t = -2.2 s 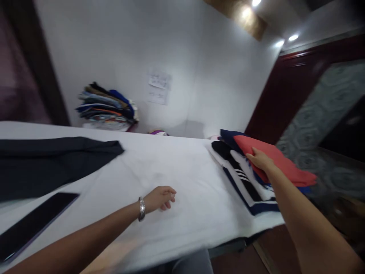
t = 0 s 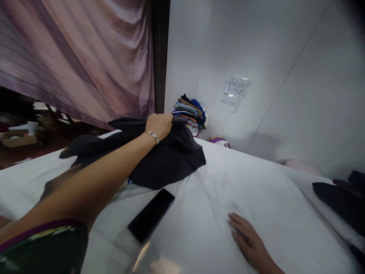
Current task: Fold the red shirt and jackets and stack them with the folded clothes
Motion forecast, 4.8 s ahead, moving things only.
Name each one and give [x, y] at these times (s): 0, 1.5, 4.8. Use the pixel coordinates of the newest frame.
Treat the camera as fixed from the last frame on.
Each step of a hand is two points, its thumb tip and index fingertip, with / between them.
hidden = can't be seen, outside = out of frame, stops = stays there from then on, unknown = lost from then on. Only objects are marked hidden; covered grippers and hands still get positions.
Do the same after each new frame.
dark gray jacket: [157, 156] [239, 222] [259, 225]
left hand: [172, 121]/[169, 122] [253, 156]/[249, 150] [228, 135]/[216, 133]
right hand: [234, 236]/[229, 222] [348, 252]/[347, 247] [328, 134]/[345, 129]

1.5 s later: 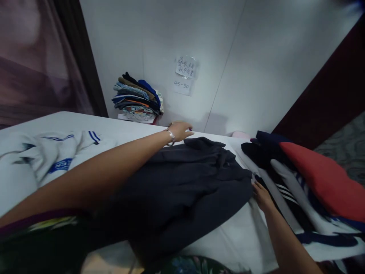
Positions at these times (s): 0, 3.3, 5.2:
dark gray jacket: [182, 190] [197, 187] [199, 190]
left hand: [194, 134]/[192, 129] [169, 118]/[159, 117] [81, 168]/[76, 161]
right hand: [251, 181]/[251, 178] [240, 108]/[249, 103] [239, 199]/[236, 191]

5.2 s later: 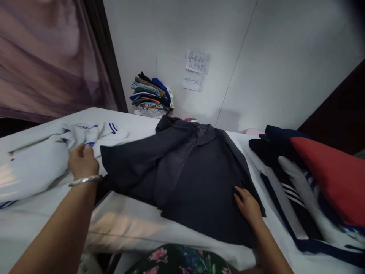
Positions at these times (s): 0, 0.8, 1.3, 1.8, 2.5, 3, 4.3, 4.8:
dark gray jacket: [191, 179] [182, 175] [177, 170] [176, 170] [176, 170] [181, 170] [191, 169] [195, 173]
left hand: [91, 147]/[89, 142] [176, 200]/[177, 191] [168, 186]/[172, 179] [172, 188]/[174, 185] [164, 186]/[168, 183] [166, 183]/[168, 182] [212, 176]/[209, 179] [221, 150]/[221, 151]
right hand: [236, 194]/[234, 187] [202, 143]/[201, 144] [200, 128]/[200, 129] [197, 130]/[198, 131] [193, 154]/[192, 149] [245, 184]/[247, 174] [214, 189]/[207, 184] [234, 200]/[235, 186]

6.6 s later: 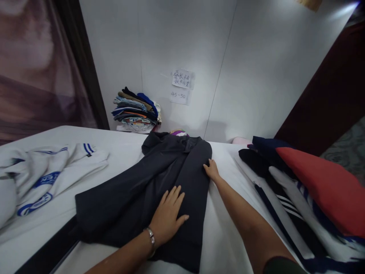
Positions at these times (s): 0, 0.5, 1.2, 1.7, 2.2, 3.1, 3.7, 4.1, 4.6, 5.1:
left hand: [184, 215]/[183, 195] [186, 223]/[184, 201] [187, 223]/[184, 201] [186, 222]/[184, 200] [187, 222]/[184, 201] [113, 185]/[107, 183] [148, 199]/[146, 202] [179, 233]/[176, 226] [130, 192]/[126, 187] [130, 181]/[124, 183]
right hand: [204, 164]/[208, 158] [192, 152]/[196, 147] [193, 157]/[196, 152] [189, 159]/[193, 154] [189, 171]/[192, 165] unknown

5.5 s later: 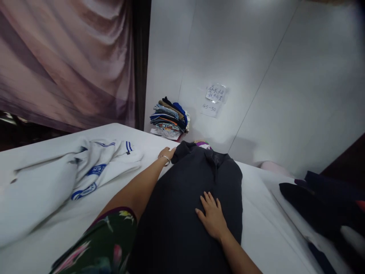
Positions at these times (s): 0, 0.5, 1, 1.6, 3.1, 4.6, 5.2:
dark gray jacket: [191, 209] [197, 203] [190, 216] [190, 216] [207, 222] [208, 219] [210, 218]
left hand: [176, 147]/[169, 149] [186, 148]/[185, 146] [188, 189]/[191, 184] [183, 198]/[182, 186] [220, 232]/[212, 234] [209, 206]/[209, 196] [208, 205]/[212, 194]
right hand: [197, 209]/[200, 196] [197, 208]/[200, 195] [197, 208]/[200, 196] [204, 166]/[204, 167] [262, 165]/[263, 164] [214, 163]/[217, 162] [224, 158]/[223, 161]

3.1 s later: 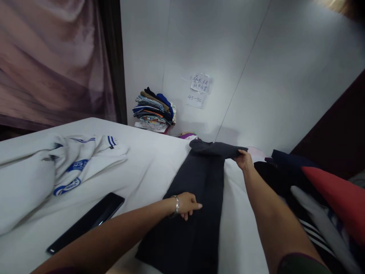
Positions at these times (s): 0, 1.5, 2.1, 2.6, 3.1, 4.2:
dark gray jacket: [194, 202] [195, 200] [196, 196] [197, 192] [193, 198] [192, 205]
left hand: [202, 205]/[196, 208] [193, 187]/[194, 179] [192, 185]/[196, 177] [195, 185]/[199, 176] unknown
right hand: [238, 149]/[239, 148] [198, 151]/[201, 150] [208, 147]/[207, 149] [204, 147]/[204, 148] [211, 152]/[212, 150] [218, 185]/[222, 178]

